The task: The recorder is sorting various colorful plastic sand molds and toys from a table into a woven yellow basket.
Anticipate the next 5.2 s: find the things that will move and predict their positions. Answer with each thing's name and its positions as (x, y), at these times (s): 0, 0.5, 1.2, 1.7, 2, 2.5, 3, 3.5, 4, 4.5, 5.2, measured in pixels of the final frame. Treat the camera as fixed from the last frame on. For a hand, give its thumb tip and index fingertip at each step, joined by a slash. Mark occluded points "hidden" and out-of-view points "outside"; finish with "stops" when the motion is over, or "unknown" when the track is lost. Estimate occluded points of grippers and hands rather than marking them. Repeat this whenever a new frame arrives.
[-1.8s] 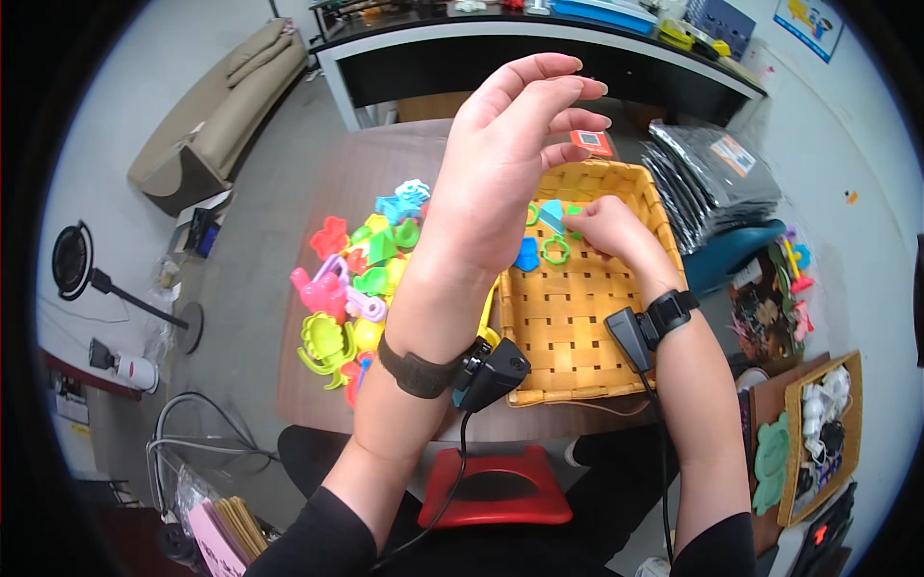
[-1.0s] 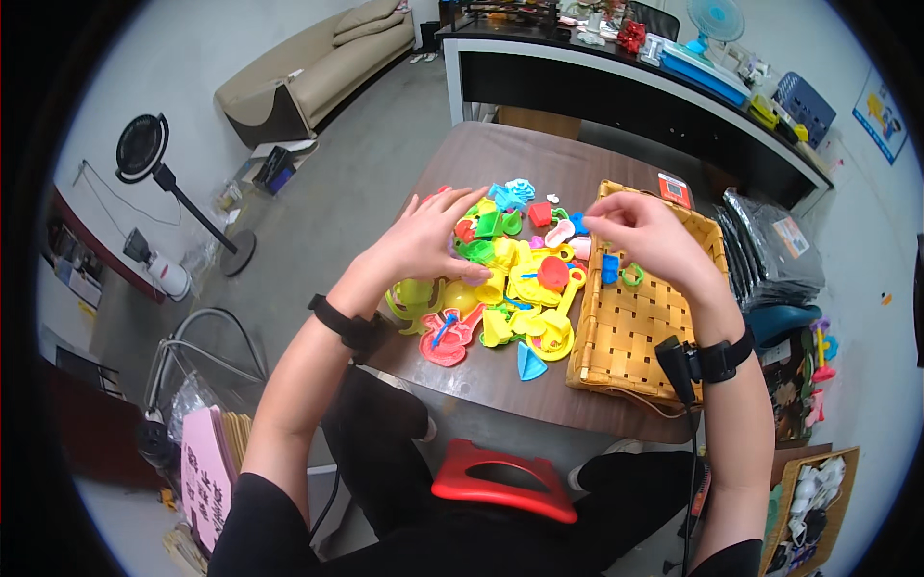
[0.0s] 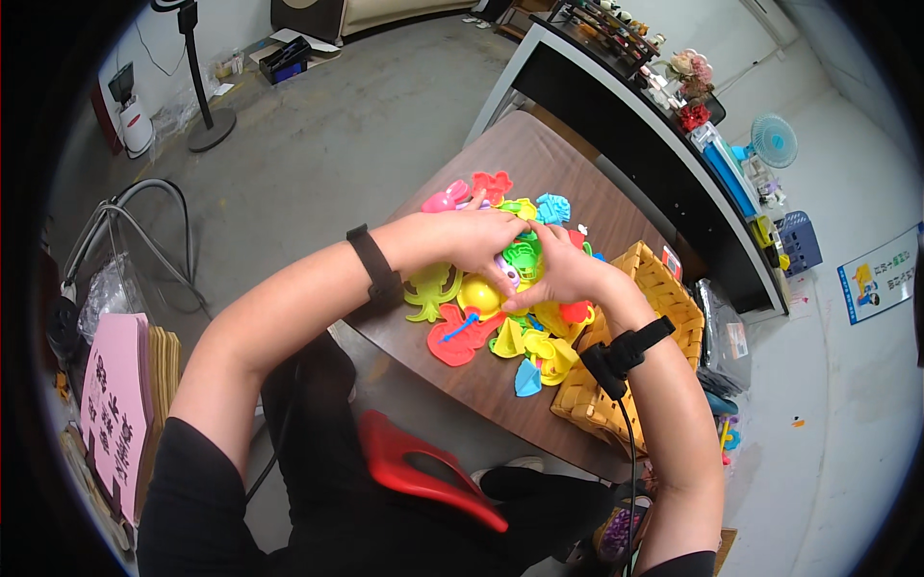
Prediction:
bright pink animal sand mold: (448, 196) (443, 211) (435, 235) (436, 231) (409, 173) (707, 273) (661, 334) (644, 333) stops
lime green crab sand mold: (430, 287) (430, 287) (430, 287) (422, 275) (449, 220) (746, 307) (722, 352) (710, 369) (720, 378) (712, 384) (698, 393)
lavender toy shovel handle: (505, 270) (505, 270) (466, 237) (470, 223) stops
left hand: (476, 298)/(498, 234) (487, 262)/(494, 200) (404, 269)/(427, 211) (410, 239)/(417, 214) (382, 164)/(389, 143) (744, 276)/(744, 255) (714, 342)/(715, 332) (711, 333)/(710, 311) (747, 313)/(741, 307) (734, 333)/(727, 320) (488, 263)/(511, 221)
right hand: (486, 316)/(509, 222) (470, 309)/(502, 217) (423, 307)/(441, 240) (393, 310)/(418, 291) (442, 289)/(471, 279) (724, 330)/(725, 336) (725, 344)/(727, 333) (711, 349)/(709, 331) (716, 356)/(718, 329) (715, 373)/(724, 339) (638, 361)/(637, 302)

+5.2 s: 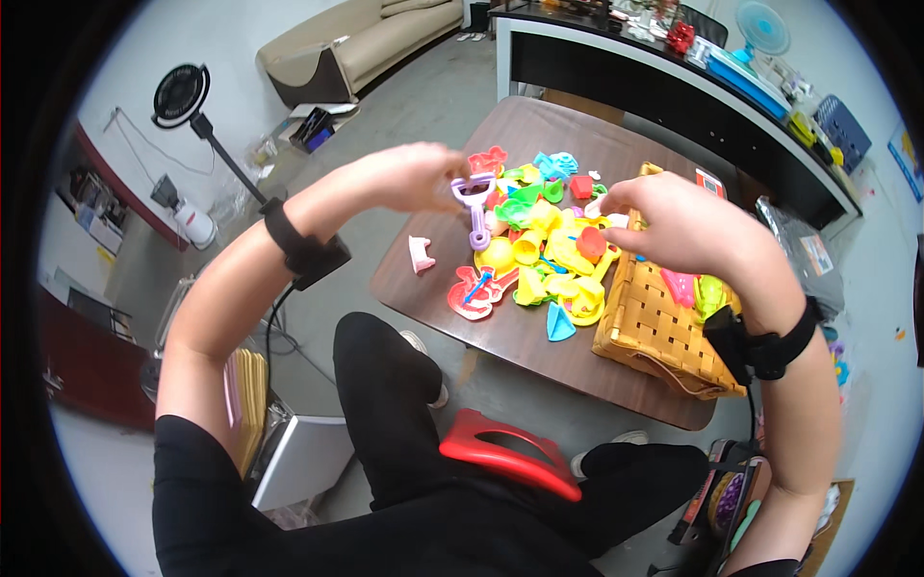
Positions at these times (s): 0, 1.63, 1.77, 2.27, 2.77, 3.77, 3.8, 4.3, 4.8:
pale pink sand mold: (420, 254) (478, 288) (479, 289) (475, 289) (465, 275) (499, 198) (500, 199) (545, 186) (734, 125)
small blue toy spoon: (478, 286) hidden hidden (486, 280) (476, 267) (530, 196) (531, 196) (580, 185) (762, 153)
yellow cup-shaped mold: hidden hidden hidden hidden hidden (558, 182) (560, 184) (657, 181) (768, 237)
small red sand mold: (580, 186) (580, 186) (580, 186) hidden hidden (584, 160) (586, 162) (671, 156) (762, 214)
small green figure mold: hidden (486, 232) (486, 232) (489, 236) (488, 244) (546, 170) (548, 172) (645, 160) (763, 219)
left hand: (426, 216)/(441, 184) (438, 277)/(442, 260) (440, 277)/(444, 260) (448, 269)/(451, 253) (441, 261)/(443, 245) (484, 209)/(478, 199) (488, 207)/(482, 197) (528, 195)/(524, 192) (707, 148)/(698, 153)
right hand: (629, 277)/(605, 218) (490, 252)/(466, 218) (488, 249)/(466, 216) (484, 242)/(470, 212) (484, 235)/(476, 208) (545, 182)/(542, 167) (546, 182)/(543, 166) (653, 196)/(647, 178) (767, 231)/(766, 215)

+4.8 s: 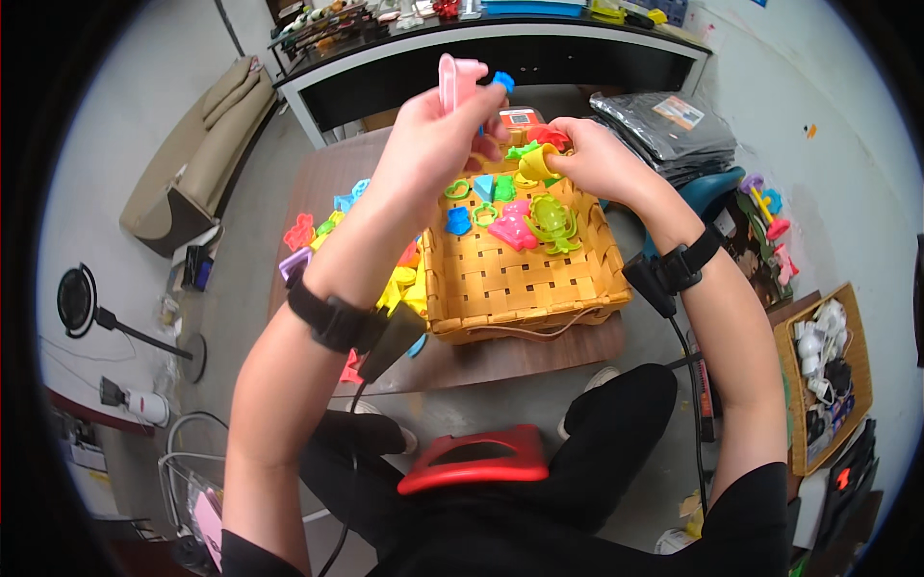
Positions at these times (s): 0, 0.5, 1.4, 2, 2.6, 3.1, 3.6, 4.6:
pale pink sand mold: (458, 81) (481, 120) (442, 160) (425, 147) (430, 138) (434, 138) (444, 132) (402, 111)
small blue toy spoon: (501, 84) (506, 115) (461, 149) (448, 134) (455, 125) (460, 126) (472, 123) (432, 93)
yellow cup-shaped mold: (539, 163) (576, 141) (482, 191) (474, 173) (477, 168) (482, 170) (486, 171) (459, 142)
small red sand mold: (549, 137) (586, 121) (491, 155) (527, 156) (541, 181) (547, 176) stops
green pyramid mold: hidden hidden (493, 173) (490, 157) (495, 152) (500, 154) (507, 161) (474, 121)
small green figure mold: (521, 150) (562, 130) (471, 167) (458, 152) (463, 144) (467, 146) (476, 145) (441, 117)
small blue animal mold: hidden hidden hidden (475, 142) (480, 137) (485, 138) (495, 141) hidden
left hand: (418, 131)/(418, 140) (481, 113)/(483, 127) (446, 151)/(467, 151) (434, 136)/(450, 139) (449, 126)/(466, 130) (452, 128)/(472, 131) (459, 125)/(480, 128) (418, 111)/(437, 111)
right hand: (528, 158)/(525, 142) (566, 131)/(567, 116) (466, 191)/(476, 176) (502, 157)/(523, 151) (508, 164)/(510, 153) (523, 171)/(520, 165) (525, 185)/(520, 175) unknown

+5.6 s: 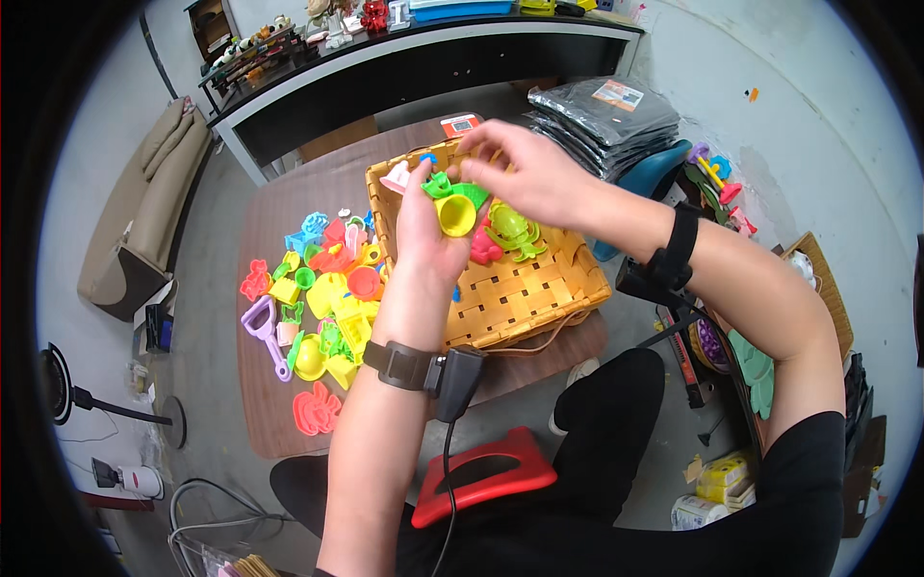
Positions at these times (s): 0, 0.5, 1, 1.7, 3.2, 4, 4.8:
pale pink sand mold: (396, 177) (423, 171) (423, 171) (380, 177) (397, 176) stops
small blue toy spoon: (427, 159) (452, 157) (446, 158) (403, 152) (522, 272) (510, 277) (510, 277)
yellow cup-shaped mold: (455, 215) (473, 224) (472, 222) (447, 211) (460, 220) stops
green pyramid mold: (471, 195) (496, 210) (496, 211) (459, 189) (470, 200) (484, 184) (524, 192)
small green figure mold: (437, 185) (460, 186) (458, 182) (485, 278) (477, 292) stops
left hand: (415, 163)/(437, 161) (442, 163)/(459, 162) (437, 162)/(453, 162) (400, 166)/(411, 166) (390, 178)/(401, 176) stops
right hand: (504, 244)/(490, 224) (489, 228)/(476, 209) (487, 231)/(475, 212) (463, 285)/(453, 262) (480, 267)/(469, 247) (541, 242)/(528, 223) (525, 252)/(513, 233)

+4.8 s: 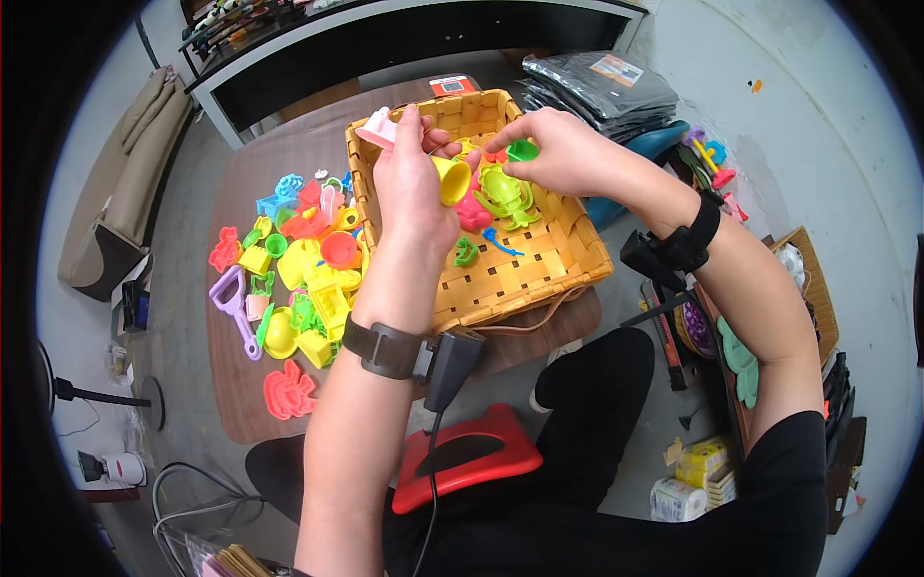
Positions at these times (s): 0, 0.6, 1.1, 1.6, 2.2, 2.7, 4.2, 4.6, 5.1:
pale pink sand mold: (377, 128) (373, 133) (374, 141) (374, 147) (374, 150) (371, 150) (359, 126) (357, 125) (370, 114)
yellow cup-shaped mold: (450, 180) (444, 185) (439, 194) (435, 201) (431, 204) (431, 204) (455, 170) (459, 164) (460, 172)
green pyramid mold: (521, 150) (513, 215) (518, 244) (536, 254) (524, 240) (534, 229) stops
left hand: (369, 123)/(380, 125) (360, 133)/(371, 134) (354, 144)/(365, 146) (346, 155)/(358, 158) (344, 162)/(356, 164) (340, 165)/(353, 167) (381, 113)/(391, 122) (384, 110)/(394, 118) (370, 112)/(390, 114)
right hand: (520, 217)/(505, 196) (498, 250)/(485, 226) (497, 266)/(483, 243) (507, 268)/(492, 246) (491, 269)/(477, 248) (473, 269)/(460, 248) (447, 242)/(445, 217) (417, 238)/(421, 211) (397, 208)/(394, 186)

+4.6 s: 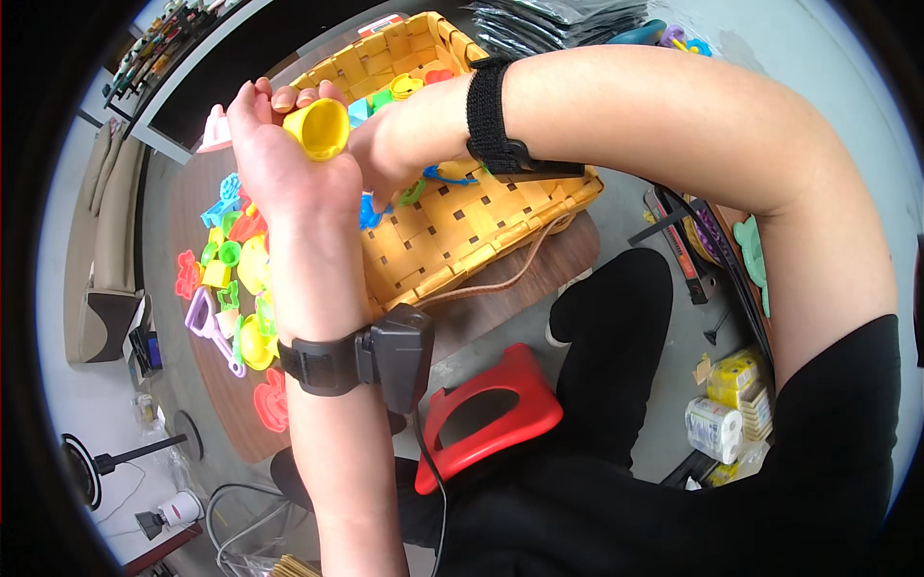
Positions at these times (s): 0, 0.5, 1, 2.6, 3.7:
pale pink sand mold: (215, 131) (222, 115) (221, 107) (320, 66) hidden
yellow cup-shaped mold: (318, 128) (309, 141) (318, 124) (363, 270) hidden
small blue animal mold: (371, 212) hidden hidden hidden (325, 270)
left hand: (242, 100)/(254, 103) (219, 112)/(246, 101) (203, 107)/(243, 87) (238, 112)/(277, 90) (302, 128)/(308, 123)
right hand: (339, 221)/(341, 187) (308, 195)/(304, 169) (358, 187)/(342, 154) (438, 128)/(414, 110) (355, 293)/(337, 276)

